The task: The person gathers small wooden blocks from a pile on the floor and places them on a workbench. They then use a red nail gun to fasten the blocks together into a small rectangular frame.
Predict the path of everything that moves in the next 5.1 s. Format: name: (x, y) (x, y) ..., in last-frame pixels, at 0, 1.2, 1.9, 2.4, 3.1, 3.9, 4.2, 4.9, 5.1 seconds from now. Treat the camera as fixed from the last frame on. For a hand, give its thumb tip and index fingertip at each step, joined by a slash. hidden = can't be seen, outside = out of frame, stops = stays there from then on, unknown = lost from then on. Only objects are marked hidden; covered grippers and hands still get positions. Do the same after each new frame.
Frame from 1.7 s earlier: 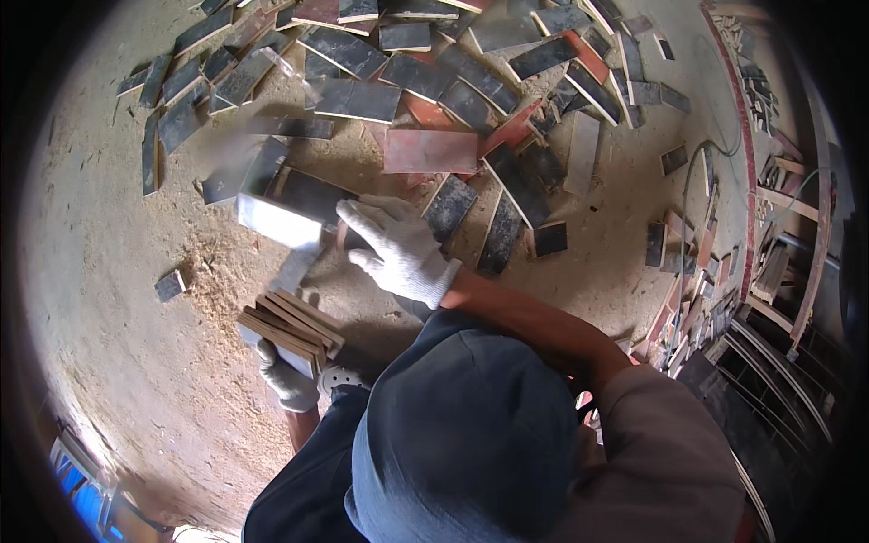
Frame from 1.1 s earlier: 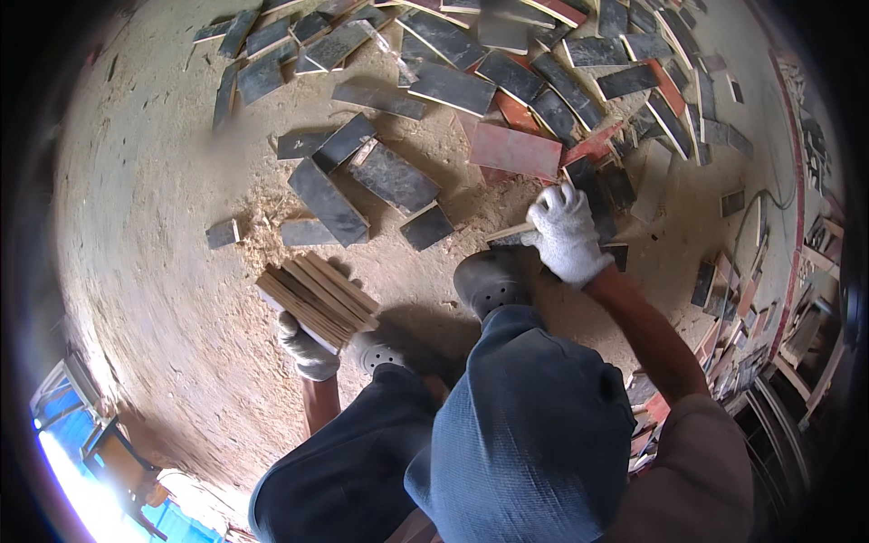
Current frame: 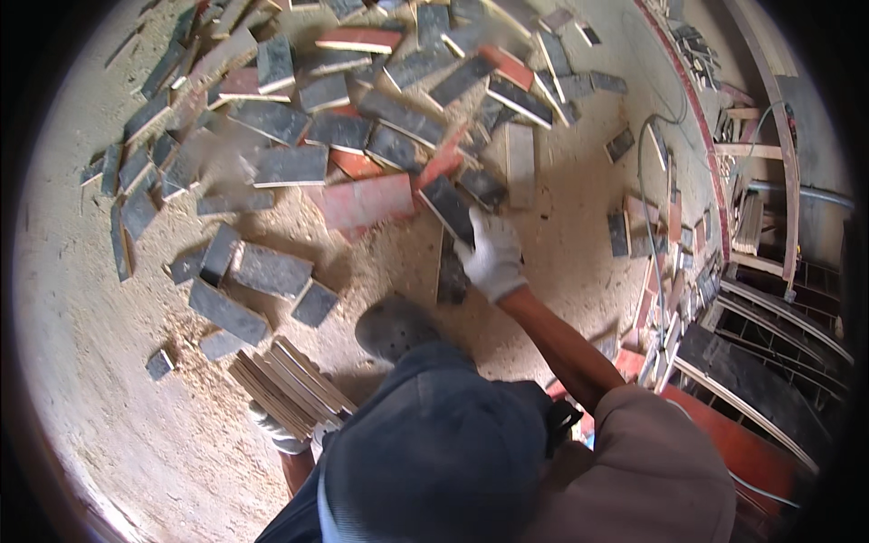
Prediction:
stack of small wooden blocks: (291, 390) (105, 334) (194, 185) (167, 232) (160, 236) (139, 277) (127, 279) (130, 281) (180, 305)
small black wooden block: hidden (434, 36) (434, 36) (434, 36) (440, 29) outside (342, 19) (197, 110) (171, 238)
left hand: (252, 396)/(280, 354) (66, 373)/(97, 313) (151, 208)/(181, 181) (126, 266)/(159, 229) (120, 246)/(160, 208) (103, 290)/(139, 241) (97, 308)/(127, 247) (100, 306)/(129, 249) (145, 367)/(155, 317)
right hand: (457, 245)/(476, 207) (431, 113)/(421, 67) (210, 136)/(239, 144) (242, 54)/(239, 33) (419, 51)/(446, 19) outside (333, 9)/(340, 25) (180, 131)/(199, 117) (140, 260)/(146, 216)

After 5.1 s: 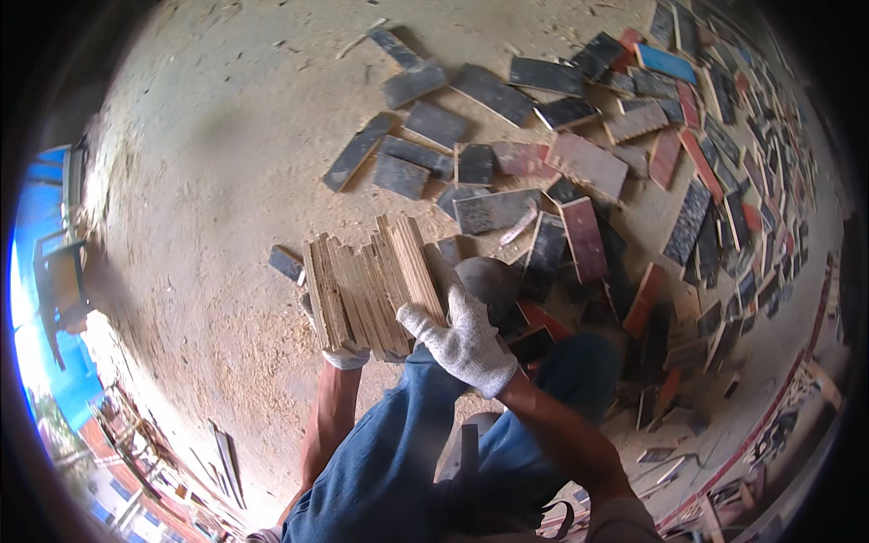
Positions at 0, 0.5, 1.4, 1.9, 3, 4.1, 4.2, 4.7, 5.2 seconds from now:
stack of small wooden blocks: (369, 291) (363, 296) (392, 259) (395, 240) (610, 135) (647, 168) (655, 173) (662, 179) (726, 143)
small black wooden block: (566, 113) (566, 113) (566, 113) (573, 88) (686, 285) (676, 337) (704, 350) (726, 347) (761, 350)
left hand: (295, 297)/(335, 258) (312, 283)/(343, 259) (381, 221)/(427, 209) (393, 206)/(439, 198) (566, 93)/(611, 128) (653, 109)/(648, 109) (666, 114)/(657, 113) (683, 116)/(668, 111) (714, 102)/(700, 106)
right hand: (402, 313)/(430, 256) (412, 309)/(422, 255) (601, 142)/(606, 101) (557, 94)/(553, 61) (664, 304)/(682, 291) (659, 358)/(670, 325) (682, 369)/(696, 342) (705, 348)/(714, 349) (752, 344)/(753, 345)

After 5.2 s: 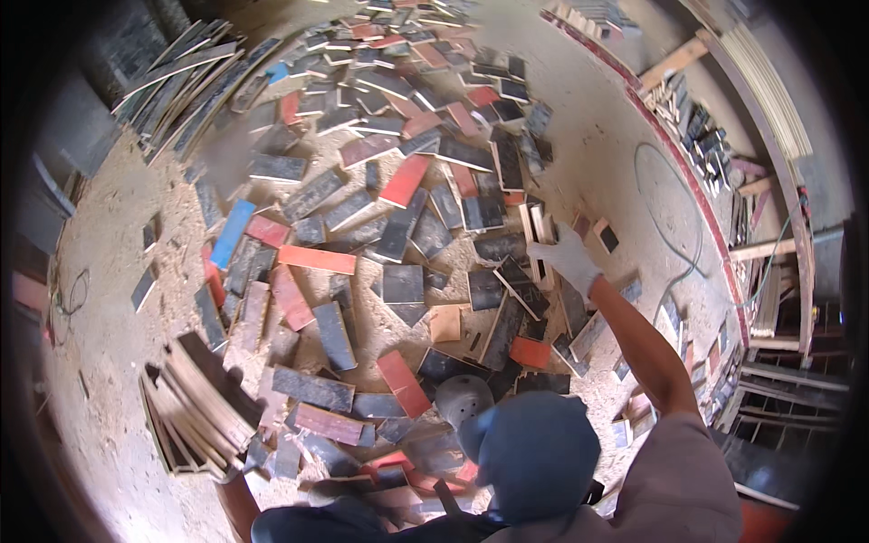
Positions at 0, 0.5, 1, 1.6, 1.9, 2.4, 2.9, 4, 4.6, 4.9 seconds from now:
stack of small wooden blocks: (201, 407) (485, 491) hidden (818, 167) (799, 129) (779, 139) stops
left hand: (185, 378)/(209, 333) (158, 458)/(303, 351) unknown

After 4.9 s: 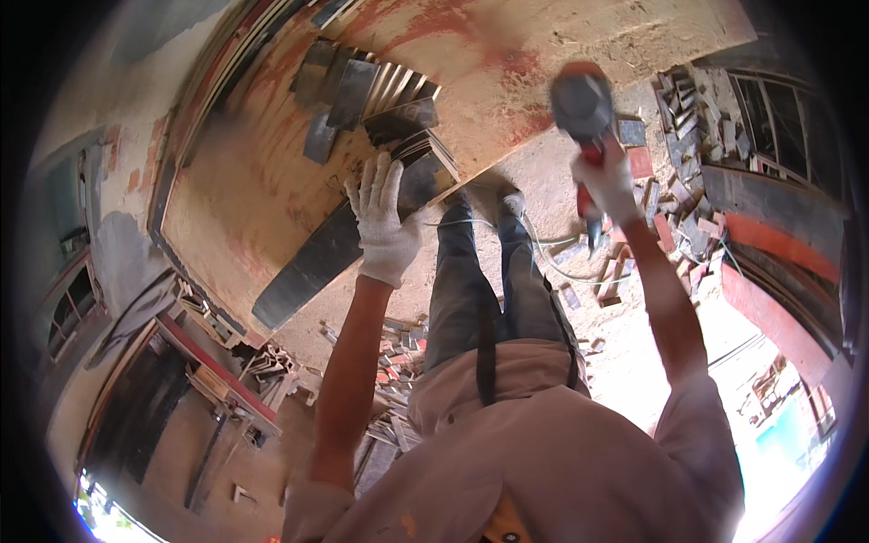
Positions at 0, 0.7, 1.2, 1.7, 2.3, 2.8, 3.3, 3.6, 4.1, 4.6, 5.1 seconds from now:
red nail gun: (585, 125) (523, 218) (534, 211) (483, 231) (499, 227) (622, 250) (634, 283) (623, 309) (597, 295) (594, 284) (571, 278)
long black plank: (342, 239) (342, 239) (342, 239) (342, 239) (337, 238) (268, 233) (255, 246) stops
left hand: (425, 207)/(401, 160) (436, 198)/(406, 152) (433, 196)/(408, 151) (413, 218)/(383, 176) (417, 216)/(385, 174) (293, 222)/(261, 188) (380, 108)/(353, 95) (359, 103)/(344, 97) (438, 207)/(398, 168) (433, 206)/(392, 162) (436, 213)/(405, 171)
right hand: (576, 161)/(584, 131) (528, 279)/(514, 244) (540, 269)/(525, 240) (506, 254)/(479, 235) (520, 256)/(507, 240) (599, 288)/(595, 297) (607, 316)/(601, 332) (592, 337)/(580, 338) (564, 323)/(569, 312) (569, 316)/(573, 301) (552, 323)/(557, 310)

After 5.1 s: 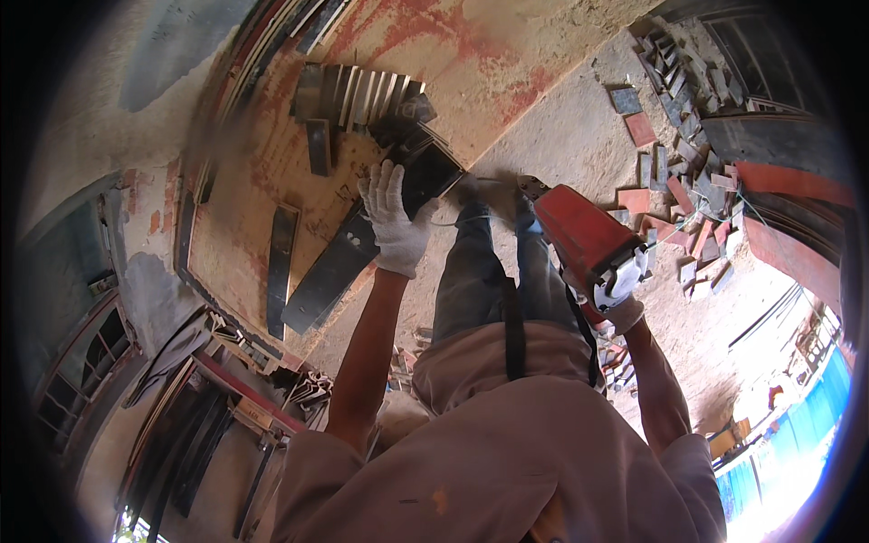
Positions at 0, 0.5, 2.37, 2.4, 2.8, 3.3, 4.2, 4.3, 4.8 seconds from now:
red nail gun: (587, 242) (560, 239) (515, 227) (515, 226) (522, 218) (499, 230) (591, 216) (603, 215) (634, 252)
long black plank: (354, 246) (354, 246) (354, 246) (354, 246) (354, 246) (354, 246) (285, 279) (265, 287) (273, 272)
left hand: (439, 200)/(400, 166) (439, 200)/(403, 166) (444, 195)/(405, 163) (444, 194)/(404, 163) (438, 200)/(406, 165) (418, 220)/(382, 190) (335, 242)/(296, 213) (300, 256)/(265, 231) (303, 253)/(272, 231)
right hand: (578, 293)/(580, 278) (561, 302)/(560, 281) (546, 226)/(524, 215) (548, 227)/(525, 216) (541, 237)/(531, 220) (520, 255)/(503, 232) (598, 261)/(593, 238) (607, 264)/(603, 241) (616, 298)/(617, 275)

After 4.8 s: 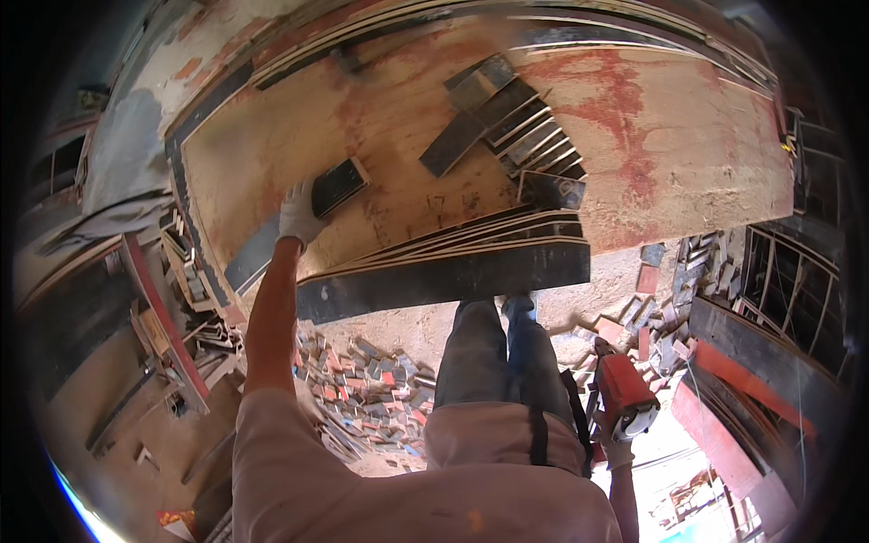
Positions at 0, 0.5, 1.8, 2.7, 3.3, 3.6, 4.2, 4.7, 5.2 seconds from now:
red nail gun: (623, 391) (606, 383) (578, 353) (571, 316) (573, 325) (557, 311) (607, 345) (632, 363) (616, 370)
long black plank: (445, 278) (445, 278) (445, 278) (445, 278) (445, 278) (445, 278) (423, 273) (288, 222) (286, 217)
left hand: (330, 219)/(312, 173) (472, 163)/(441, 133) (524, 269)/(532, 224) (529, 270)/(534, 225) (524, 278)/(524, 234) (515, 282)/(513, 240) (501, 277)/(500, 219) (330, 216)/(314, 171) (321, 216)/(304, 169)
right hand: (593, 418)/(600, 401) (575, 417)/(586, 396) (561, 402)/(562, 375) (566, 343)/(574, 325) (581, 349)/(574, 327) (551, 360)/(560, 329) (580, 371)/(596, 349) (605, 397)/(620, 380) (597, 411)/(610, 397)

